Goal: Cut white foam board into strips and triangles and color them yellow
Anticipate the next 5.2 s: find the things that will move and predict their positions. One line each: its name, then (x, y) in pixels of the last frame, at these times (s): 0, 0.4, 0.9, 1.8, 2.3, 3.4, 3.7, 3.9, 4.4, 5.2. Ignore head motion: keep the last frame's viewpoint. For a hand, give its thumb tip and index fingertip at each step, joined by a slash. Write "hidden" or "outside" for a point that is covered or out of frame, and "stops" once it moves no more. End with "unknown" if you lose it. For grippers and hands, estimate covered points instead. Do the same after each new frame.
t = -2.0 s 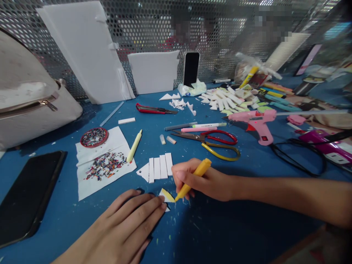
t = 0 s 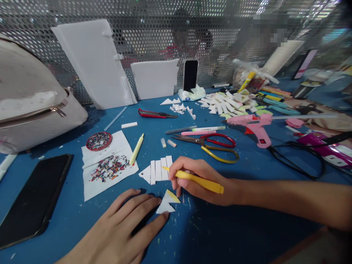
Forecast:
bright yellow marker: (196, 180) (201, 178) (192, 180) (192, 180) (195, 185) (200, 193) (198, 189) (199, 190) (198, 191) (201, 202)
notched triangular foam piece with yellow edge: (167, 201) (169, 202) (169, 202) (170, 202) (170, 213) stops
left hand: (151, 231)/(169, 215) (151, 232)/(167, 213) (156, 234)/(168, 213) (156, 232)/(169, 214) (151, 231)/(168, 214) (156, 235)/(167, 214) stops
right hand: (178, 183)/(171, 181) (186, 172)/(184, 193) (174, 179)/(181, 189) (174, 178)/(184, 192) (175, 187)/(190, 199) (179, 194)/(193, 202) (179, 192)/(191, 200) (179, 196)/(193, 201) (178, 198)/(192, 202) (180, 207)/(196, 207)

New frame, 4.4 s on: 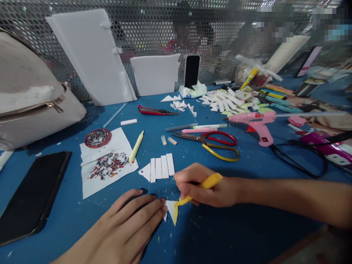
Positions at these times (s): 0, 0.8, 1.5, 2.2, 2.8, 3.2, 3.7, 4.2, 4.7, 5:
bright yellow marker: (200, 189) (203, 201) (201, 205) (200, 187) (201, 198) (199, 200) (202, 205) (203, 201) (197, 187) (197, 185)
left hand: (156, 233)/(168, 212) (156, 234)/(169, 214) (157, 233)/(168, 212) (156, 234)/(168, 211) (157, 235)/(168, 213) (156, 233)/(167, 212) (157, 234)/(168, 212) (155, 234)/(168, 213) (155, 252)/(167, 229) (152, 243)/(166, 228)
right hand: (179, 197)/(194, 200) (181, 206)/(197, 206) (182, 217)/(196, 210) (179, 184)/(194, 195) (181, 203)/(196, 201) (180, 210)/(190, 212) (183, 212)/(197, 212) (182, 209)/(200, 207) (178, 189)/(187, 195) (178, 186)/(189, 195)

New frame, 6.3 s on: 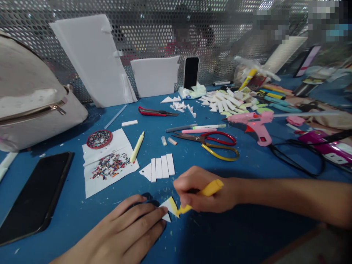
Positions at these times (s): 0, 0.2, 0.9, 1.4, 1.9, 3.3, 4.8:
bright yellow marker: (200, 197) (200, 196) (203, 200) (198, 189) (200, 195) (205, 204) (204, 198)
right hand: (181, 204)/(193, 202) (180, 204)/(194, 201) (182, 210)/(197, 204) (179, 195)/(188, 196) (180, 201)/(188, 201) (184, 216)/(198, 210) (188, 210)/(195, 209)

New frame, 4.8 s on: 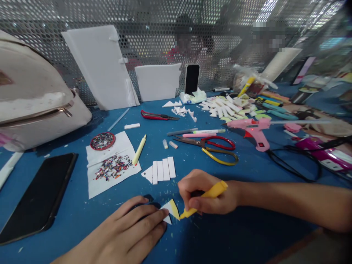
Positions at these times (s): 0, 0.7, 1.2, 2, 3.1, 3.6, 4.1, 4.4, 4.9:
bright yellow marker: (204, 200) (157, 139) (153, 140) stops
pale yellow highlighter: (139, 150) (139, 150) (138, 152) (186, 181) (190, 192) (189, 191) (189, 193) stops
notched triangular foam piece with yellow edge: (170, 210) (166, 218) (165, 223) (168, 214) (169, 209) stops
left hand: (157, 249)/(168, 227) (149, 255)/(166, 237) outside/(165, 243) (149, 253)/(167, 232) (156, 247)/(166, 229) (153, 245)/(165, 231) (154, 244)/(166, 229) (153, 249)/(165, 230) (154, 251)/(165, 229)
right hand: (189, 210)/(195, 210) (159, 137)/(153, 134) (139, 145)/(137, 147) (169, 184)/(166, 179) (170, 192)/(183, 198) (169, 193)/(183, 198) (168, 193)/(184, 200) stops

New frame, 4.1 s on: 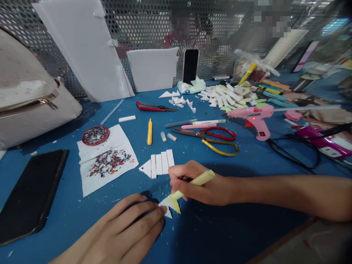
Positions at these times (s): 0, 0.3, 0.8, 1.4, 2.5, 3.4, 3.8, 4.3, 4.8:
pale yellow highlighter: (190, 186) (194, 187) (193, 187) (191, 185) (193, 185) (195, 186) (196, 177) (197, 185) (196, 185)
right hand: (168, 188)/(185, 194) (169, 189)/(186, 198) (168, 188)/(185, 196) (168, 185)/(182, 197) (169, 184)/(185, 196) (170, 187)/(185, 199) (174, 183)/(169, 174) (169, 183)/(189, 186) (170, 185)/(190, 187)

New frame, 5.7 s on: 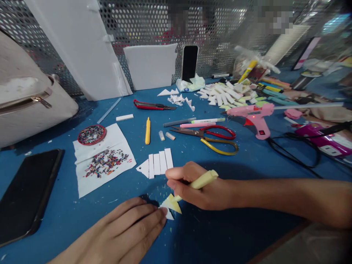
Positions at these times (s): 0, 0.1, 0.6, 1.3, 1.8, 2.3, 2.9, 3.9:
pale yellow highlighter: (195, 186) (197, 188) (196, 189) (196, 188) (192, 191) (193, 194) (192, 195) (193, 190)
left hand: (149, 239)/(169, 226) (148, 241)/(168, 227) (151, 245)/(169, 228) (146, 259)/(167, 234) (147, 252)/(165, 233) (149, 253)/(165, 232) (151, 254)/(165, 234) (149, 252)/(164, 234)
right hand: (167, 184)/(190, 188) (168, 189)/(190, 192) (169, 198)/(193, 199) (172, 186)/(174, 197) (167, 190)/(189, 195) (169, 197)/(189, 199) (169, 205)/(192, 201) (164, 196)/(186, 199)

